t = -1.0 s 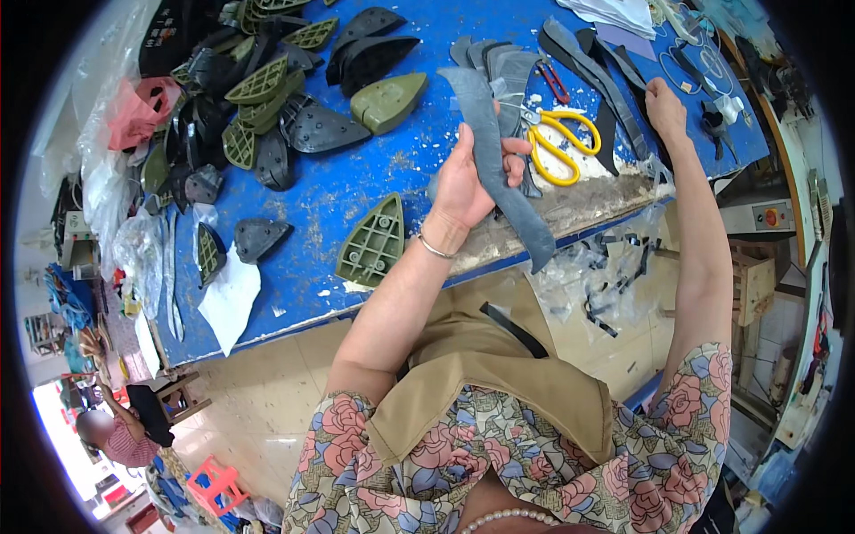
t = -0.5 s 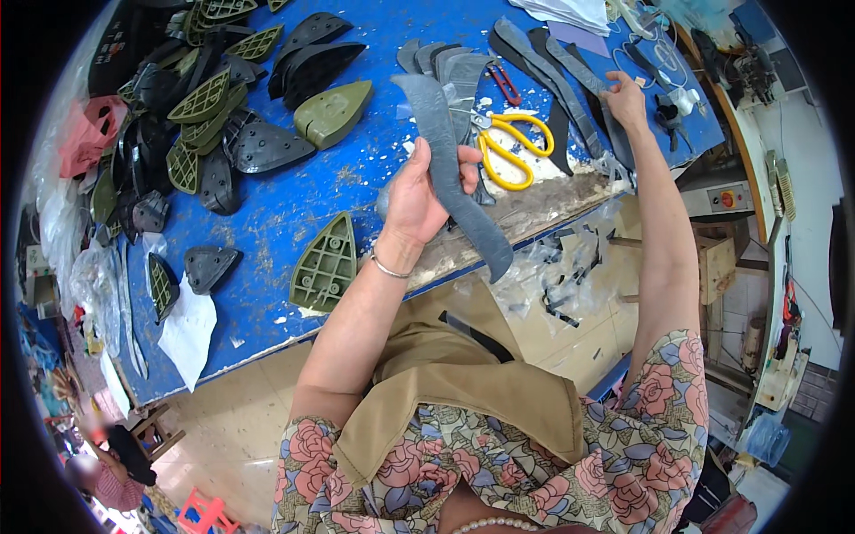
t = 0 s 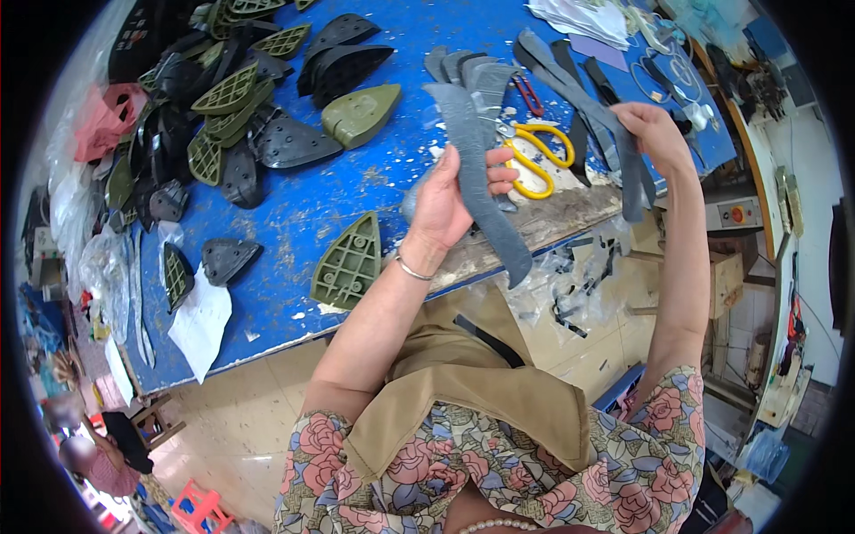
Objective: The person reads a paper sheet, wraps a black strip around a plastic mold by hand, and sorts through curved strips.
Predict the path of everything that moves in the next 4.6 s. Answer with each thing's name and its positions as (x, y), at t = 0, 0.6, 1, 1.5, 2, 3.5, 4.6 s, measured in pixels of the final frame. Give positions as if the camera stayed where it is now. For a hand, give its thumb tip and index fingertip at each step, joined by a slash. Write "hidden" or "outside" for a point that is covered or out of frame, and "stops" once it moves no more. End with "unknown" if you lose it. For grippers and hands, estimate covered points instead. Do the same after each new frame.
gray curved strip: (474, 184) (477, 193) (477, 196) (476, 185) (482, 200) (466, 202) (460, 183)
glossy black curved strip with gray back: (604, 117) (500, 171) (497, 173) (542, 169) (506, 202) (479, 195) (471, 183)
left hand: (445, 144)/(493, 143) (451, 144)/(480, 130) (452, 144)/(481, 131) (459, 146)/(493, 140) (451, 147)/(488, 140) (453, 141)/(471, 130) (452, 140)/(470, 135)
right hand: (620, 106)/(611, 103) (519, 167)/(510, 165) (516, 172)/(510, 168) (529, 164)/(506, 174) (489, 171)/(470, 184) (535, 258)/(534, 263) (525, 271)/(527, 274)

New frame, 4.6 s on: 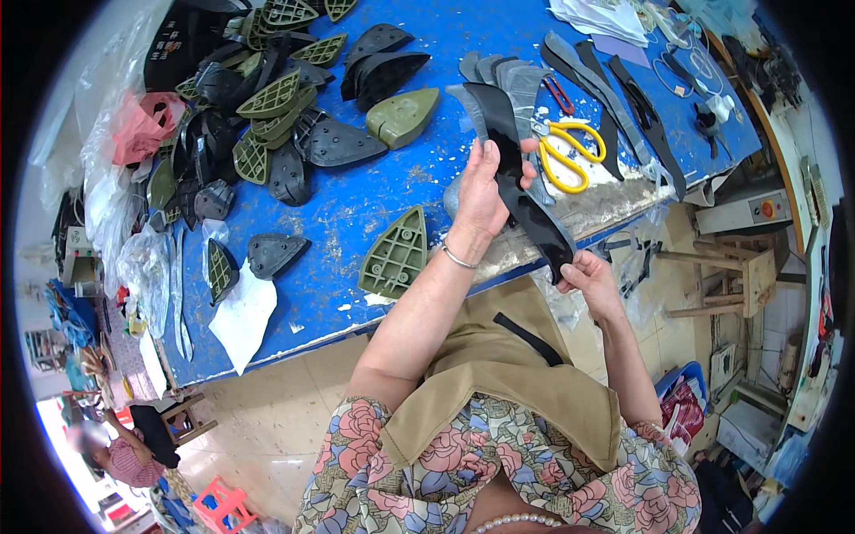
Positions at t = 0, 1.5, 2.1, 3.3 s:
gray curved strip: (500, 180) (503, 191) (511, 194) (506, 202)
glossy black curved strip with gray back: (510, 180) (509, 185) (517, 185) (510, 199)
left hand: (490, 138)/(507, 133) (475, 133)/(488, 123) (492, 140)/(492, 119) (453, 138)/(476, 140)
right hand: (564, 266)/(566, 269) (593, 246)/(577, 260) (577, 269)/(574, 262) (594, 266)/(593, 256)

